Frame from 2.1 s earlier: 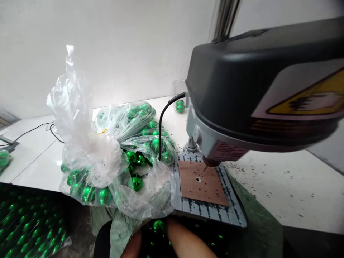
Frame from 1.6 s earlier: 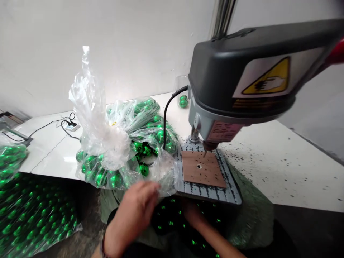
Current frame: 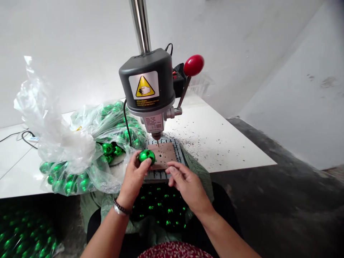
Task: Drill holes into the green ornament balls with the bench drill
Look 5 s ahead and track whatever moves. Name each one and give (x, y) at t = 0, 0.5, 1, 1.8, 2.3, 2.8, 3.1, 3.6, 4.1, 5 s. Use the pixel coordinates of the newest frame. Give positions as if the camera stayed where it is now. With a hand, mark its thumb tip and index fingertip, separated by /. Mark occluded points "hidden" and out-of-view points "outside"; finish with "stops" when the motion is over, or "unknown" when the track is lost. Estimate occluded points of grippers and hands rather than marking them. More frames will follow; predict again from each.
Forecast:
drill feed lever with red knob: (193, 66) (193, 66) (193, 66) (193, 66) (193, 66) (192, 74) (205, 99) (206, 124) (206, 137) (203, 71)
shiny green ornament ball: (147, 158) (154, 151) (161, 153) (161, 153) (162, 154) (162, 154) (162, 154) (162, 154) (162, 154) hidden
left hand: (151, 159)/(147, 152) (159, 153)/(154, 146) (165, 159)/(161, 144) (163, 158)/(158, 145) (164, 158)/(158, 147) (165, 158)/(158, 148) (165, 158)/(158, 148) (165, 159)/(158, 149) (165, 159)/(159, 150) (147, 198)/(149, 175)
right hand: (169, 167)/(166, 166) (191, 172)/(186, 174) (192, 172)/(187, 175) (170, 149)/(166, 142) (232, 49)/(217, 64) (180, 59)/(184, 78) (186, 94)/(194, 103) (187, 114)/(192, 122) (189, 131)/(191, 131) (187, 67)/(185, 79)

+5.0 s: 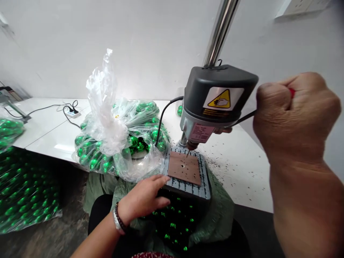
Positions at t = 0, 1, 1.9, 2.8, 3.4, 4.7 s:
drill feed lever with red knob: (286, 95) (282, 96) (280, 91) (273, 88) (274, 91) (260, 164)
shiny green ornament ball: hidden (137, 145) (181, 159) (182, 158) (186, 160) (185, 162)
left hand: (167, 200)/(173, 179) (143, 149)/(138, 138) (186, 163)/(184, 156) (189, 159)/(184, 157) (194, 167)/(189, 157) (191, 169)/(188, 155)
right hand: (271, 87)/(260, 98) (264, 89)/(262, 98) (270, 81)/(272, 94) (271, 78)/(268, 89) (270, 81)/(271, 92) (247, 153)/(251, 154)

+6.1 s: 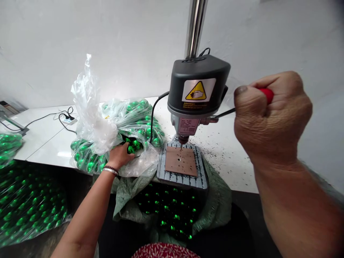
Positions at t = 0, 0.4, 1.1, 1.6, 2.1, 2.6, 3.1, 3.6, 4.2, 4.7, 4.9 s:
drill feed lever with red knob: (263, 96) (263, 95) (261, 94) (264, 102) (261, 114) (262, 114) (262, 114) (255, 136) (239, 155) (257, 90) (263, 88)
shiny green ornament ball: (130, 149) (161, 153) (178, 154) (180, 157) (177, 155) (177, 154) (180, 157) (180, 157) (180, 157) (178, 171) (167, 193)
left hand: (133, 155)/(129, 147) (161, 153)/(162, 153) (183, 158)/(179, 150) (186, 162)/(179, 148) (183, 157)/(179, 152) (182, 157)/(177, 152) (184, 162)/(179, 151) (185, 163)/(180, 153) (185, 164)/(178, 150) (183, 179)/(180, 164) (166, 185)/(165, 164)
right hand: (245, 86)/(242, 95) (244, 86)/(246, 95) (241, 85)/(249, 94) (247, 92)/(248, 100) (245, 103)/(243, 109) (251, 101)/(242, 107) (246, 104)/(244, 109) (235, 127)/(238, 129) (224, 148)/(227, 147) (236, 81)/(245, 91) (237, 84)/(242, 93)

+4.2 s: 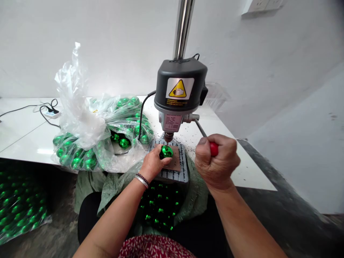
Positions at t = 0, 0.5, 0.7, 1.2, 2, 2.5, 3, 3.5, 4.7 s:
drill feed lever with red knob: (212, 148) (229, 93) (232, 91) (233, 92) (231, 91) (232, 90) (231, 90) (232, 114) (226, 126)
shiny green ornament ball: (166, 153) (163, 165) (151, 186) hidden hidden hidden hidden hidden hidden
shiny green ornament ball: (124, 143) (124, 143) (124, 143) (126, 144) (157, 155) (160, 148) (165, 152) stops
left hand: (170, 159)/(165, 147) (167, 173)/(165, 159) (150, 178)/(151, 159) (130, 146)/(126, 138) (160, 157)/(157, 149) (165, 148)/(161, 144) (168, 157)/(165, 144) (171, 159)/(169, 148) (170, 159)/(167, 148)
right hand: (201, 143)/(203, 142) (213, 84)/(219, 92) (214, 86)/(217, 94) (214, 86)/(218, 93) (212, 83)/(219, 90) (220, 80)/(223, 92) (220, 81)/(222, 90) (218, 104)/(218, 111) (210, 117)/(215, 120)

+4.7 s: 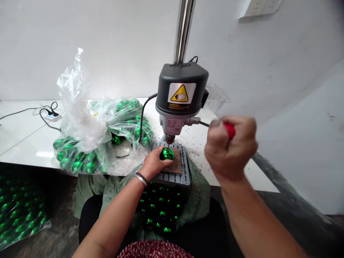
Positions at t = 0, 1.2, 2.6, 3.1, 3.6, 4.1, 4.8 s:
drill feed lever with red knob: (228, 130) (233, 87) (231, 84) (232, 84) (232, 82) (233, 84) (231, 129)
shiny green ornament ball: hidden (129, 144) (164, 152) (164, 154) (165, 151) (168, 154) (167, 156)
left hand: (171, 161)/(168, 151) (135, 145)/(133, 143) (169, 156)/(166, 150) (169, 158)/(165, 152) (169, 155)/(166, 149) (172, 161)/(168, 149) (171, 163)/(168, 149)
right hand: (212, 121)/(216, 124) (218, 80)/(216, 91) (217, 76)/(229, 87) (219, 77)/(230, 88) (221, 73)/(231, 85) (219, 75)/(232, 87) (219, 123)/(218, 127)

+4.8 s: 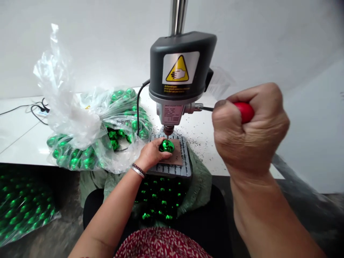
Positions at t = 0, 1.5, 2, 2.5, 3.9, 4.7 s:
drill feed lever with red knob: (242, 113) (248, 75) (251, 75) (250, 76) (249, 79) (247, 79)
shiny green ornament ball: (166, 148) (150, 192) hidden hidden hidden hidden
shiny green ornament ball: hidden hidden (124, 134) (124, 141) (132, 159) (152, 144)
left hand: (170, 154)/(167, 140) (152, 185)/(153, 161) (128, 141)/(132, 137) (127, 147)/(127, 140) (135, 159)/(133, 153) (154, 143)/(152, 140)
right hand: (226, 107)/(225, 112) (228, 70)/(225, 78) (230, 67)/(225, 70) (229, 62)/(225, 72) (226, 71)/(227, 77) (226, 67)/(230, 77)

